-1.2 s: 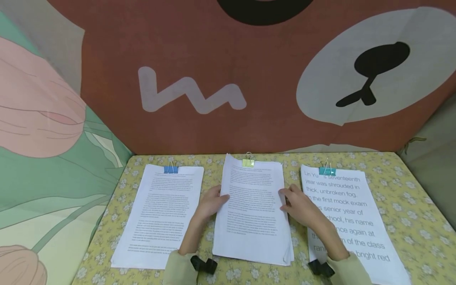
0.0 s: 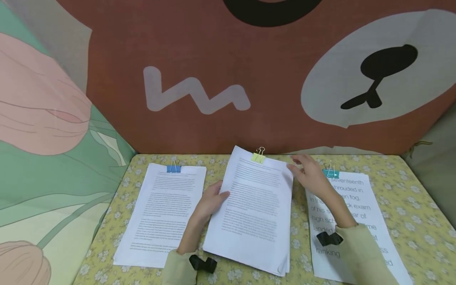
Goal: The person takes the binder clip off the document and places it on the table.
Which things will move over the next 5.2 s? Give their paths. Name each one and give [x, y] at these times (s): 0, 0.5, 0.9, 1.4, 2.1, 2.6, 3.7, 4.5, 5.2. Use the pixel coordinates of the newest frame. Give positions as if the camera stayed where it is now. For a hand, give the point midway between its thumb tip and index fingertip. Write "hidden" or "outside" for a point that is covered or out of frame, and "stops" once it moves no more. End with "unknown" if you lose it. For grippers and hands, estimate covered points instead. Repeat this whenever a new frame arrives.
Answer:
yellow binder clip: [259, 157] [265, 161] [269, 164] [270, 164] [271, 164] [274, 160] [293, 155] [296, 169] [297, 184]
small-print paper stack: [252, 208] [253, 213] [255, 214] [255, 214] [255, 214] [255, 215] [251, 210] [247, 202] [245, 201]
left hand: [232, 187] [234, 188] [236, 189] [237, 189] [237, 190] [237, 191] [230, 187] [225, 183] [223, 182]
right hand: [292, 162] [282, 156] [275, 155] [273, 158] [273, 159] [278, 154] [300, 147] [300, 166] [300, 180]

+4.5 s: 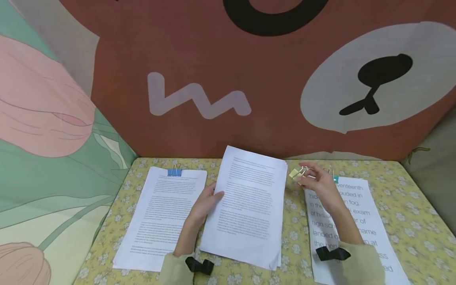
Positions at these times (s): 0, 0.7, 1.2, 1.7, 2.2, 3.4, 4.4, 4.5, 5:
yellow binder clip: [296, 173] [296, 188] [292, 194] [290, 198] [289, 199] [287, 205] stops
small-print paper stack: [247, 206] [246, 205] [246, 205] [246, 209] [246, 210] [247, 214] [254, 222] stops
left hand: [226, 186] [223, 186] [223, 188] [222, 191] [220, 195] [216, 197] [246, 193] [254, 197] [292, 208]
right hand: [299, 171] [299, 184] [295, 190] [293, 193] [292, 196] [288, 202] [325, 182] [331, 182] [353, 188]

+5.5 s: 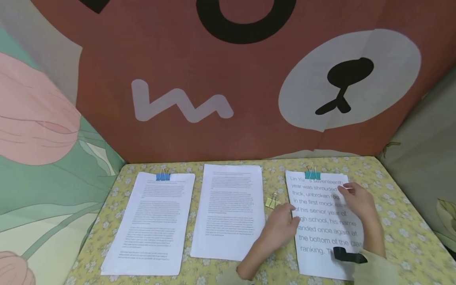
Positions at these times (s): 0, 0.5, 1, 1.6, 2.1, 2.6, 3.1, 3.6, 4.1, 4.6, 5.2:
teal binder clip: [312, 174] [312, 174] [312, 174] [315, 169] [308, 153] [282, 156] [272, 164] [278, 166] [281, 169] [285, 170] [288, 168]
large-print paper stack: [328, 222] [328, 222] [331, 223] [330, 220] [317, 206] [298, 210] [284, 221] [284, 224] stops
left hand: [301, 213] [306, 216] [305, 219] [300, 214] [288, 201] [269, 188] [256, 182] [260, 183] [263, 186] [266, 187] [272, 201]
right hand: [347, 187] [359, 190] [359, 194] [354, 191] [347, 178] [325, 175] [316, 176] [313, 152] [282, 157] [285, 162] [288, 159]

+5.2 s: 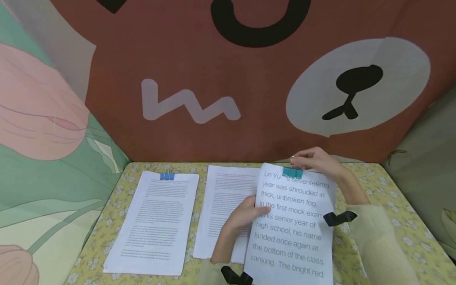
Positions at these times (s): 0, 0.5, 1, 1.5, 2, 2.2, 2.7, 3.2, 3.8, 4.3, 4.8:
teal binder clip: [293, 172] [300, 156] [324, 156] [344, 172] [353, 181] [355, 185] [354, 192] [355, 200] [362, 211] [364, 212] [367, 213]
large-print paper stack: [292, 227] [289, 226] [293, 221] [299, 216] [317, 217] [322, 220] [322, 226] [327, 230] [327, 228] [328, 229] [332, 229]
left hand: [276, 204] [277, 211] [278, 205] [281, 197] [297, 200] [301, 203] [304, 207] [308, 210] [305, 207] [304, 206] [299, 209]
right hand: [293, 163] [306, 145] [333, 146] [351, 163] [356, 176] [358, 179] [356, 185] [360, 191] [371, 201] [372, 204] [375, 210]

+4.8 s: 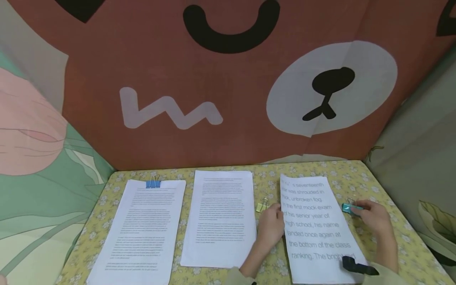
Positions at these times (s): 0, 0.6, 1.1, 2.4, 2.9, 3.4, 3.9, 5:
blue binder clip: [153, 184] [153, 184] [153, 184] [153, 184] [153, 184] [153, 184] [156, 179] [214, 152]
small-print paper stack: [140, 232] [140, 232] [140, 232] [140, 232] [140, 232] [141, 230] [147, 225] [220, 206]
left hand: [285, 209] [281, 204] [219, 182] [137, 213] [125, 215] [116, 216] [122, 215] [192, 198]
right hand: [358, 206] [363, 203] [341, 179] [201, 205] [193, 210] [182, 212] [178, 215] [246, 176]

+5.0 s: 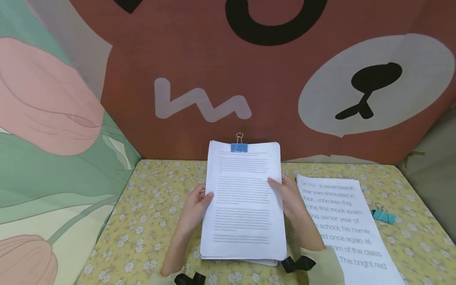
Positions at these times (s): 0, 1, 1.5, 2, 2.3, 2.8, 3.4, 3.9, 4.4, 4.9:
blue binder clip: [239, 147] [246, 157] [262, 169] [269, 175] [267, 171] [268, 173] [270, 167] [285, 158] [275, 168] [239, 181]
small-print paper stack: [244, 200] [245, 211] [248, 221] [248, 226] [249, 223] [250, 224] [251, 224] [246, 220] [224, 216] [183, 212]
left hand: [215, 191] [223, 184] [232, 190] [238, 193] [236, 191] [237, 191] [237, 192] [229, 191] [204, 187] [163, 188]
right hand: [270, 173] [282, 178] [291, 169] [277, 166] [274, 159] [271, 166] [274, 161] [288, 155] [275, 165] [240, 177]

